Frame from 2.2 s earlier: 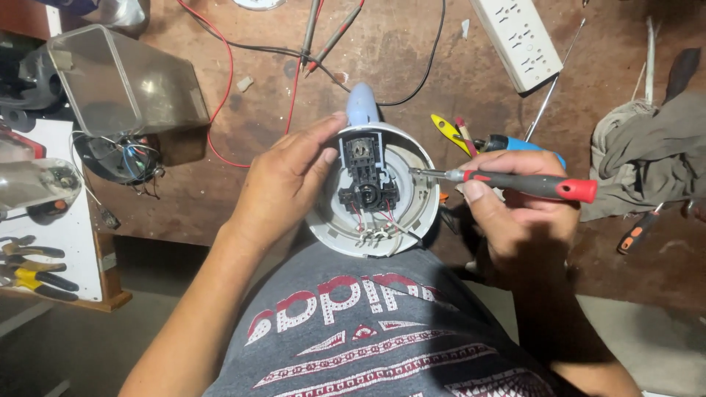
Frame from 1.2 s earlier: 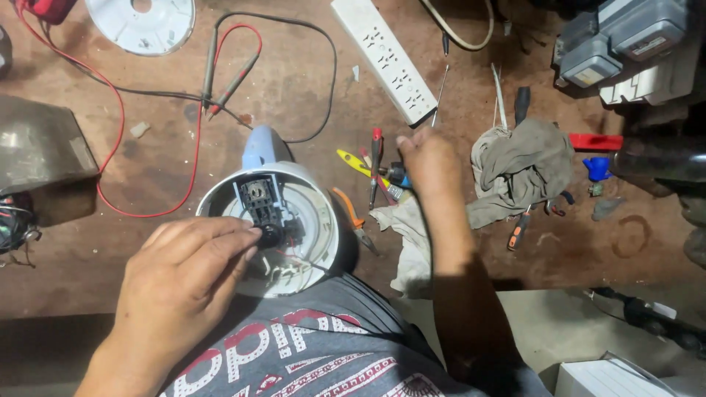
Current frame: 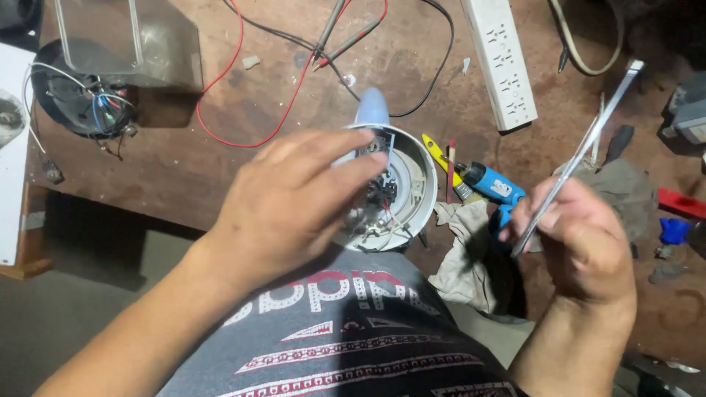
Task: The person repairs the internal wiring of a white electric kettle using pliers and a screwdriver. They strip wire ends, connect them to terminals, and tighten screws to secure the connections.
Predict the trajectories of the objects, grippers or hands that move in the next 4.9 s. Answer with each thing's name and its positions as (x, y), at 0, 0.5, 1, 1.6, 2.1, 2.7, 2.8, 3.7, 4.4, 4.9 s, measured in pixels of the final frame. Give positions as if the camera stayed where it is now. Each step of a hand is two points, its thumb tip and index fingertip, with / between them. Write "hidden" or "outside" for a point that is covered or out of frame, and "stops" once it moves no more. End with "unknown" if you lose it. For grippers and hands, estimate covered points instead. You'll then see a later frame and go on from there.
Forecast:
white electric kettle: (386, 187) (358, 136) (366, 188) (371, 190) (366, 185) stops
telescopic metal magnetic pickup tool: (576, 160) (446, 260) (328, 229) (510, 207) (485, 278) (514, 274) (515, 278) (536, 121) (586, 239) (529, 272)
left hand: (358, 193)/(377, 159) (429, 199)/(435, 193) (354, 172)/(353, 140) (368, 187)/(375, 165) (386, 210)/(378, 207) (378, 194)/(390, 196) (375, 192)/(388, 194) (344, 196)/(356, 197) (362, 195)/(364, 205) (365, 196)/(366, 208)
right hand: (545, 220)/(534, 214) (462, 211)/(450, 198) (442, 200)/(438, 193) (599, 190)/(558, 187) (550, 245)/(534, 224) (576, 224)/(543, 209) (576, 226)/(541, 211) (511, 135)/(506, 155) (616, 216)/(604, 201) (546, 224)/(535, 211)

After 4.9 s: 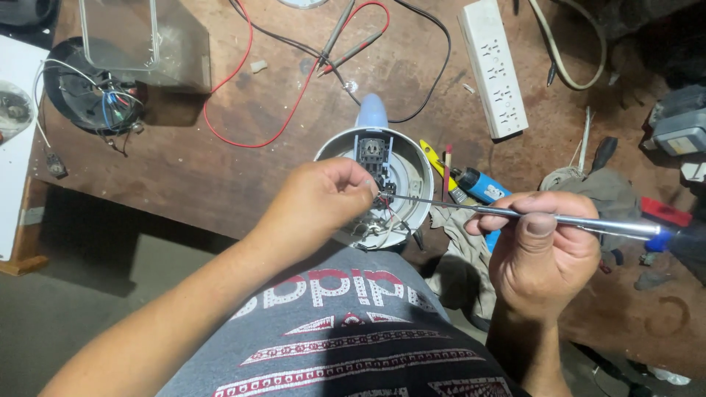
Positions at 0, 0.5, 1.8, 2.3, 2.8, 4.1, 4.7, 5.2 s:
telescopic metal magnetic pickup tool: (524, 216) (511, 205) (472, 206) (473, 207) (492, 216) (526, 217) (558, 166) (522, 168)
left hand: (368, 192)/(370, 203) (351, 181)/(354, 190) (362, 188)/(367, 182) (371, 183)/(358, 199) (373, 191)/(361, 197) (378, 199)/(381, 196) (360, 194)/(360, 201) (356, 188)/(363, 187)
right hand: (537, 215)/(527, 205) (511, 199)/(508, 197) (463, 201)/(460, 195) (463, 202)/(459, 195) (492, 207)/(492, 205) (539, 215)/(531, 210) (592, 159)/(575, 165) (397, 211)/(411, 189)

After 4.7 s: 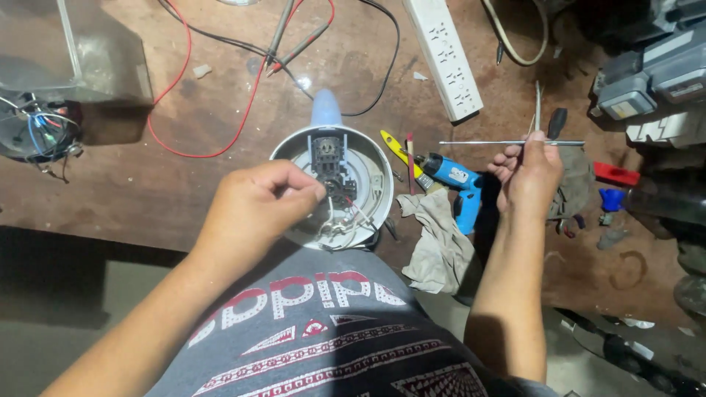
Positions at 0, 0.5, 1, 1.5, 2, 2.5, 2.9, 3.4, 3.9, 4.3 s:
telescopic metal magnetic pickup tool: (512, 142) (484, 150) stops
orange-handled needle-nose pliers: hidden hidden (485, 207) (398, 201) (393, 206) (397, 211) (397, 212) (444, 226) (414, 207) (409, 203)
left hand: (316, 195)/(317, 203) (311, 189)/(319, 188) (309, 196)/(308, 204) (308, 207)/(309, 213) (300, 200)/(298, 208) (298, 204)/(297, 211) (295, 206)/(294, 209) (294, 191)/(309, 197) stops
right hand: (541, 132)/(526, 140) (364, 205)/(376, 181) (487, 206)/(501, 190) (412, 209)/(455, 160) (408, 213)/(454, 176) (417, 217)/(450, 187) (415, 219)/(452, 189) (459, 229)/(482, 216) (424, 206)/(448, 194) (418, 203)/(445, 192)

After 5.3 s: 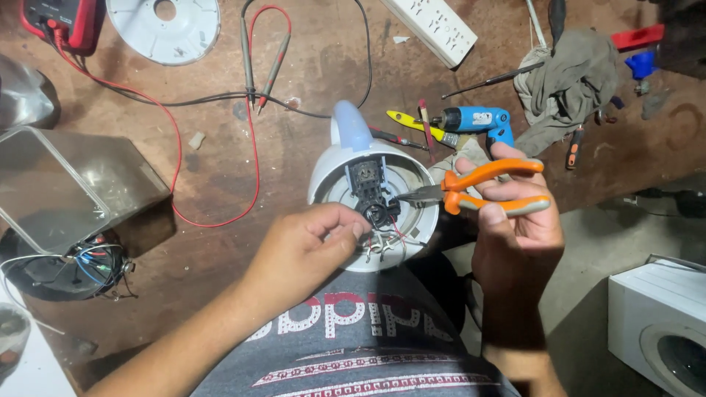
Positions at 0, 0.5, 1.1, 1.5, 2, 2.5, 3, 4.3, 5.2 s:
white electric kettle: (373, 202) (373, 202) (364, 203) (369, 197) (372, 195) (377, 192) (379, 188) stops
red and black screwdriver: (395, 138) (395, 138) (395, 138) (395, 138) (395, 138) (395, 138) (395, 138) (448, 145) (462, 218)
orange-handled needle-nose pliers: (468, 192) (462, 198) (477, 182) (426, 179) (429, 194) (432, 209) stops
left hand: (356, 233)/(366, 237) (345, 212)/(347, 196) (326, 180)/(317, 154) (331, 171)/(324, 159) (344, 182)/(319, 162) (376, 196)/(325, 154) (374, 190)/(321, 174) (377, 187)/(334, 174) (373, 183)/(323, 175)
right hand: (490, 204)/(486, 193) (488, 221)/(485, 209) (536, 201)/(520, 187) (426, 195)/(425, 177) (428, 178)/(424, 166) (464, 136)/(463, 131) (396, 151)/(405, 128) (417, 170)/(418, 164) (427, 214)/(427, 205)

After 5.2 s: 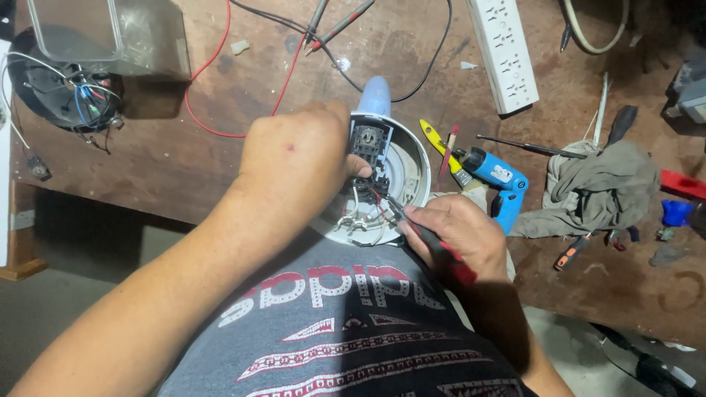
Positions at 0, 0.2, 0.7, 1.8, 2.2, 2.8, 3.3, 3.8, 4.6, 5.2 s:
red and black screwdriver: (428, 238) (427, 241) (460, 190) (438, 201) stops
telescopic metal magnetic pickup tool: (532, 146) (532, 146) (532, 146) (556, 198) (456, 255) (509, 246) (482, 141) (491, 108) (515, 175) (460, 176)
left hand: (370, 171)/(329, 136) (369, 170)/(329, 137) (359, 177)/(311, 141) (360, 175)/(313, 137) (356, 174)/(312, 138) (365, 178)/(319, 142) (368, 178)/(333, 141) (371, 177)/(335, 140) (407, 219)/(409, 210) (340, 207)/(343, 200)
right hand: (401, 222)/(404, 212) (403, 225)/(404, 216) (453, 210)/(468, 211) (568, 196)/(559, 192) (453, 257)/(443, 247) (500, 240)/(492, 235) (469, 126)/(454, 154) (478, 95)/(465, 121) (544, 151)/(514, 162) (453, 196)/(465, 204)

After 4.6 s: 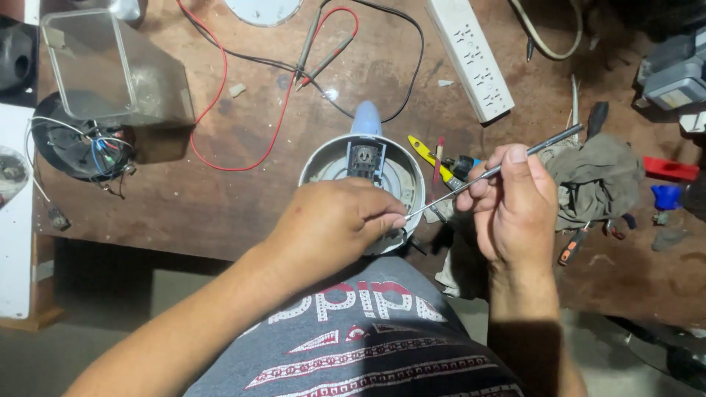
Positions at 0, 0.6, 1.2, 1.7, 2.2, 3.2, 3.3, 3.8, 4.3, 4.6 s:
white electric kettle: (364, 176) (364, 176) (364, 176) (364, 176) (364, 176) (364, 176) (364, 176) (364, 176) (364, 176) (369, 191)
telescopic metal magnetic pickup tool: (494, 171) (452, 183) (477, 181) (468, 205) (468, 205) hidden hidden hidden hidden hidden
orange-handled needle-nose pliers: (415, 245) hidden hidden hidden hidden (483, 215) (479, 213) (481, 200) (490, 195) (473, 188)
left hand: (402, 221)/(403, 214) (339, 218)/(342, 211) (322, 201)/(326, 200) (322, 201)/(327, 200) (331, 197)/(331, 198) (364, 218)/(364, 224) (366, 217)/(367, 224) (374, 214)/(373, 221) (360, 199)/(363, 193) (329, 178)/(330, 141)
right hand: (516, 147)/(493, 160) (448, 202)/(461, 208) (467, 203)/(481, 210) (387, 208)/(403, 197) (408, 214)/(422, 199) (527, 227)/(543, 157) (527, 225)/(539, 156) (530, 213)/(542, 148) (535, 202)/(544, 161) (504, 194)/(532, 162)

